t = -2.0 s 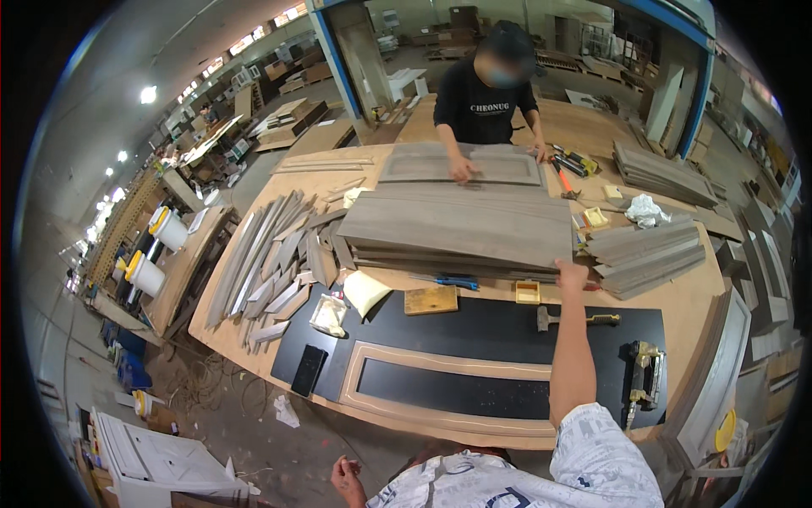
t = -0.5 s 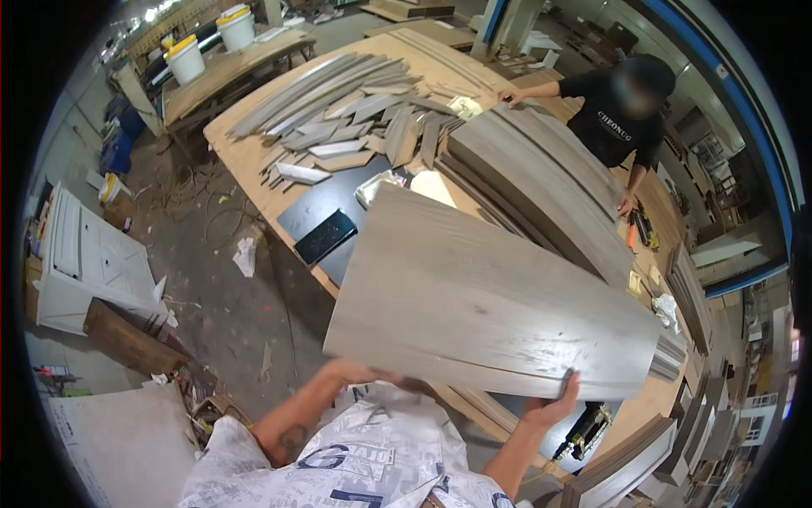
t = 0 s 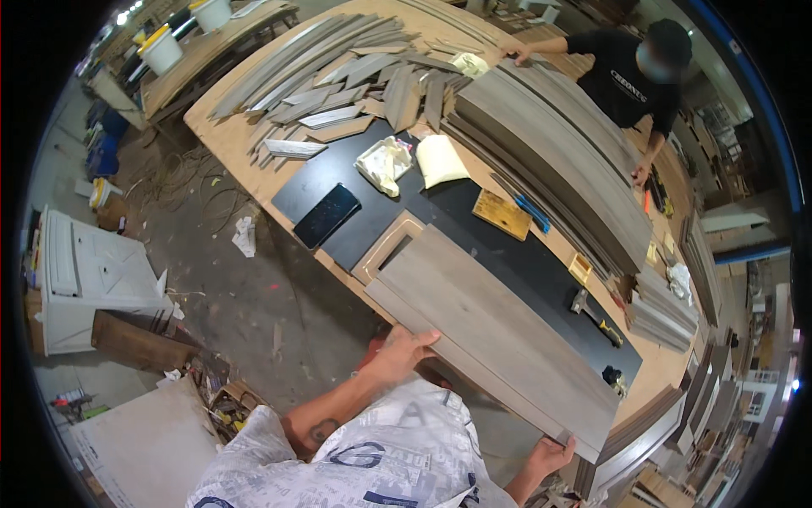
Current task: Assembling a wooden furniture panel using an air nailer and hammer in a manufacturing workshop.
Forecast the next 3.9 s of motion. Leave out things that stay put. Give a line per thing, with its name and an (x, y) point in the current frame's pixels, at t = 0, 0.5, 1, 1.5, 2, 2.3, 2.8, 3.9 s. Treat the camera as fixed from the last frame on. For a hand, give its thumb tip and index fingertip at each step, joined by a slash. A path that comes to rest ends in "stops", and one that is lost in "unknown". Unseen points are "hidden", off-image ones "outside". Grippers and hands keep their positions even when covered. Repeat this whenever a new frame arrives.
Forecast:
grey wood-grain panel: (492, 338) (482, 319) (482, 321) (491, 335) (490, 330) (476, 324) (465, 314) (471, 315)
left hand: (434, 330)/(441, 320) (403, 298)/(411, 292) (391, 297)/(396, 292) (387, 290)/(390, 278) (393, 291)/(397, 281) (392, 294)/(397, 313) (357, 295)/(356, 287) (353, 286)/(331, 273)
right hand: (575, 437)/(576, 422) (554, 410)/(555, 398) (545, 409)/(545, 404) (534, 407)/(532, 400) (535, 399)/(534, 395) (532, 397)/(513, 396) (547, 401)/(533, 405) (572, 408)/(571, 409)

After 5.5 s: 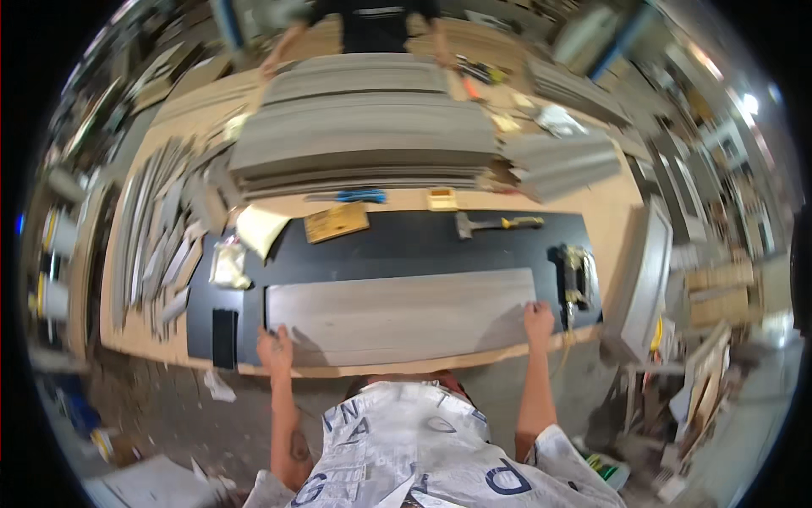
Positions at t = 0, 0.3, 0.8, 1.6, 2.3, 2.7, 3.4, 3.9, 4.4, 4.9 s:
grey wood-grain panel: (402, 317) (415, 317) (465, 319) (471, 322) (401, 322) (374, 328) (363, 330) (391, 327) (414, 324) (408, 324)
left hand: (283, 328)/(266, 326) (274, 327)/(258, 327) (507, 275)/(506, 250) (517, 281)/(516, 260) (316, 383)/(308, 381) (307, 370)/(302, 379) (300, 372)/(298, 376) (291, 329)/(271, 323) (271, 295)/(263, 294) (263, 305)/(260, 311)
right hand: (533, 309)/(540, 309) (527, 308)/(536, 306) (517, 341)/(530, 343) (514, 340)/(516, 347) (433, 292)/(433, 275) (322, 300)/(322, 284) (290, 296)/(290, 284) (495, 295)/(509, 283) (527, 280)/(530, 281) (523, 294)/(528, 294)

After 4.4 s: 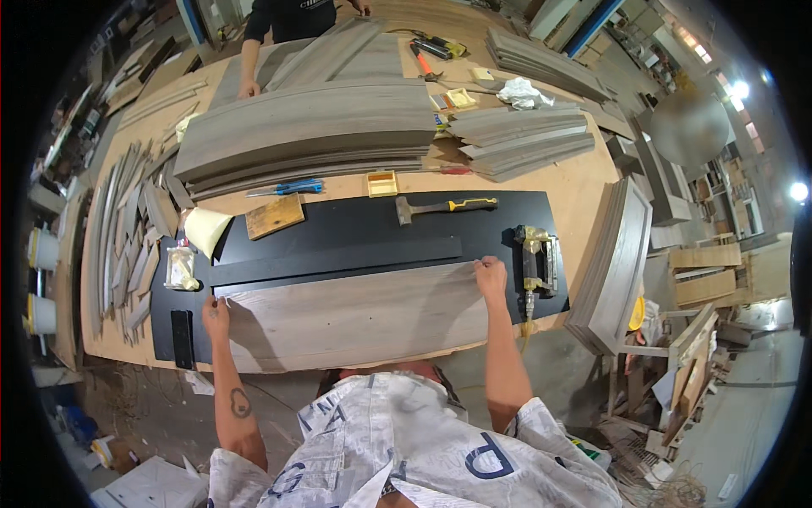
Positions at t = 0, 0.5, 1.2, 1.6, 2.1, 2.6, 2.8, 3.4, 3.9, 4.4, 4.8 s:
left hand: (219, 301)/(213, 300) (213, 312)/(211, 317) (219, 342)/(216, 351) (217, 324)/(217, 331) (218, 323)/(216, 333) (218, 316)/(213, 324) (215, 297)/(213, 306) (220, 299)/(214, 306) (228, 356)/(221, 361) stops
right hand: (474, 261)/(479, 261) (470, 276)/(478, 276) (482, 329)/(490, 328) (478, 298)/(485, 299) (476, 290)/(484, 293) (476, 284)/(485, 288) (470, 265)/(478, 268) (470, 268)/(479, 267) (482, 326)/(491, 322) stops

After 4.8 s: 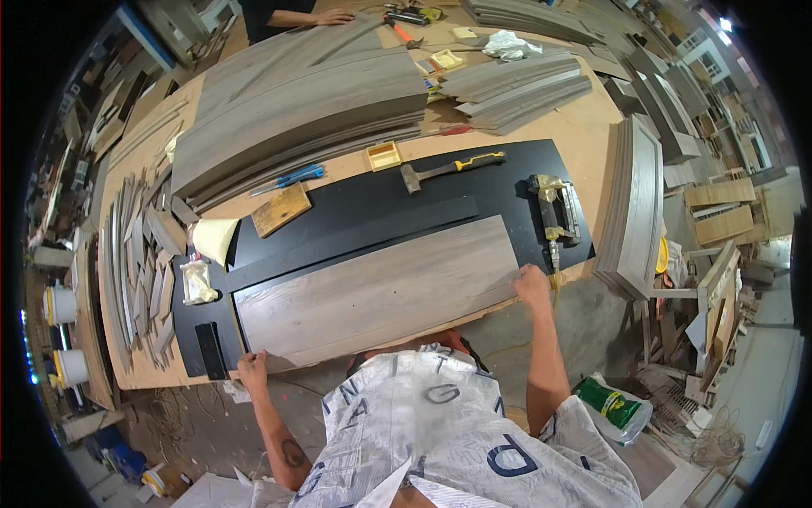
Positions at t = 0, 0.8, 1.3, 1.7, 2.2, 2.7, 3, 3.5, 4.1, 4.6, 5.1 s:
grey wood-grain panel: (384, 295) (386, 290) (381, 289) (378, 296) (368, 297) (369, 298) (376, 296) (385, 289) (394, 286) (384, 297) (383, 299)
yellow pneumatic nail gun: (553, 210) (553, 210) (553, 210) (553, 210) (553, 210) (553, 210) (553, 210) (553, 210) (553, 210) (563, 240) (548, 262)
left hand: (262, 352)/(255, 358) (255, 311)/(252, 319) (260, 298)/(248, 293) (286, 291)/(278, 284) (270, 291)/(261, 293) (276, 291)/(268, 290) (334, 271)/(324, 270) (481, 235)/(469, 224) (481, 231)/(475, 220) stops
right hand: (515, 281)/(524, 276) (500, 237)/(510, 237) (490, 229)/(503, 214) (483, 295)/(501, 274) (304, 362)/(288, 347) (306, 358)/(293, 344) (403, 340)/(389, 319) (500, 305)/(495, 281) (533, 231)/(548, 205) (562, 240)/(564, 243) (545, 269)/(549, 272)

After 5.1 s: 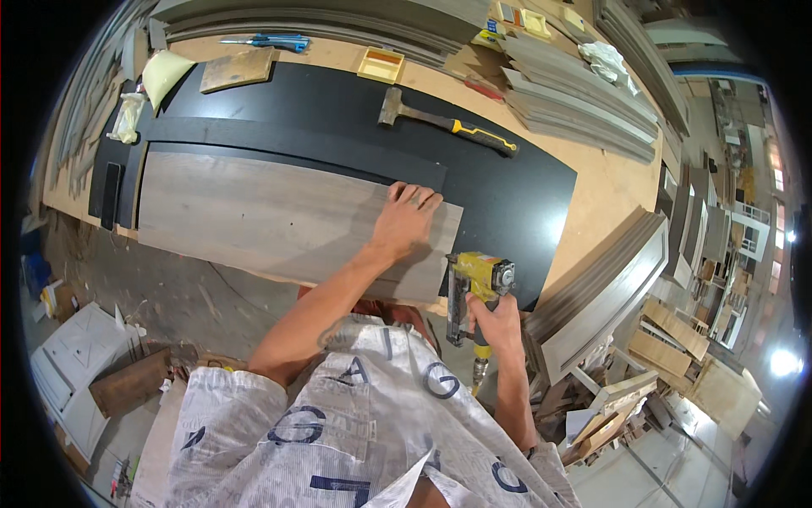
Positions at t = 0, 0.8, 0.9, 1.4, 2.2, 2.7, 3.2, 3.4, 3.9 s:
yellow pneumatic nail gun: (478, 292) (476, 291) (476, 290) (484, 281) (488, 249) (490, 238) (479, 317) (460, 337) (451, 337)
left hand: (428, 214)/(437, 198) (429, 218)/(439, 197) (428, 218)/(439, 197) (426, 219)/(438, 197) (425, 221)/(440, 195) (427, 222)/(441, 198) (401, 300)/(425, 274) (396, 296)/(424, 275) (397, 295)/(427, 273)
right hand: (470, 296)/(473, 301) (472, 291)/(471, 301) (472, 291)/(472, 301) (479, 280)/(477, 286) (484, 248)/(483, 255) (483, 238)/(483, 248) (474, 324)/(475, 326) (453, 342)/(453, 348) (445, 339)/(443, 350)

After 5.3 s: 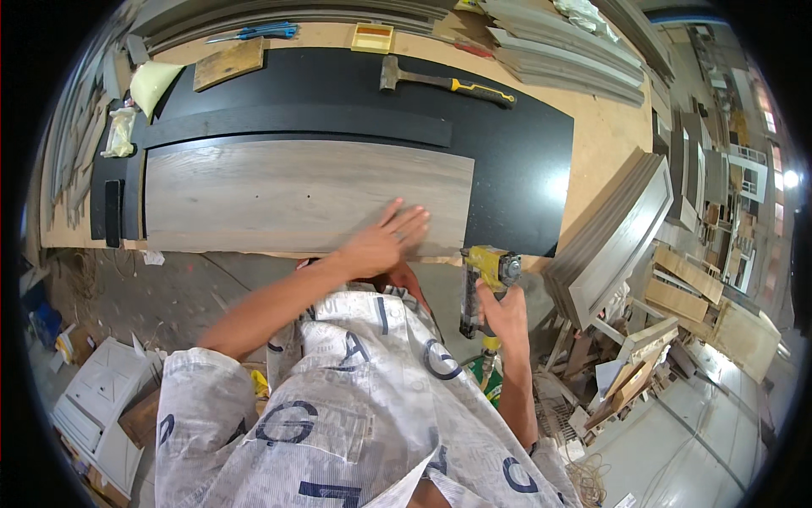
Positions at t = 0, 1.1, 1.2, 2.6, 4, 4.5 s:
yellow pneumatic nail gun: (488, 282) (404, 286) (405, 286) (424, 175) (316, 165) (318, 214)
left hand: (396, 256)/(423, 227) (324, 253)/(347, 228) (324, 253)/(348, 228) (370, 155)/(368, 149) (266, 161)/(270, 143) (279, 253)/(290, 219)
right hand: (481, 283)/(482, 296) (390, 291)/(400, 297) (391, 291)/(400, 297) (416, 164)/(420, 174) (307, 157)/(316, 166) (307, 214)/(315, 230)

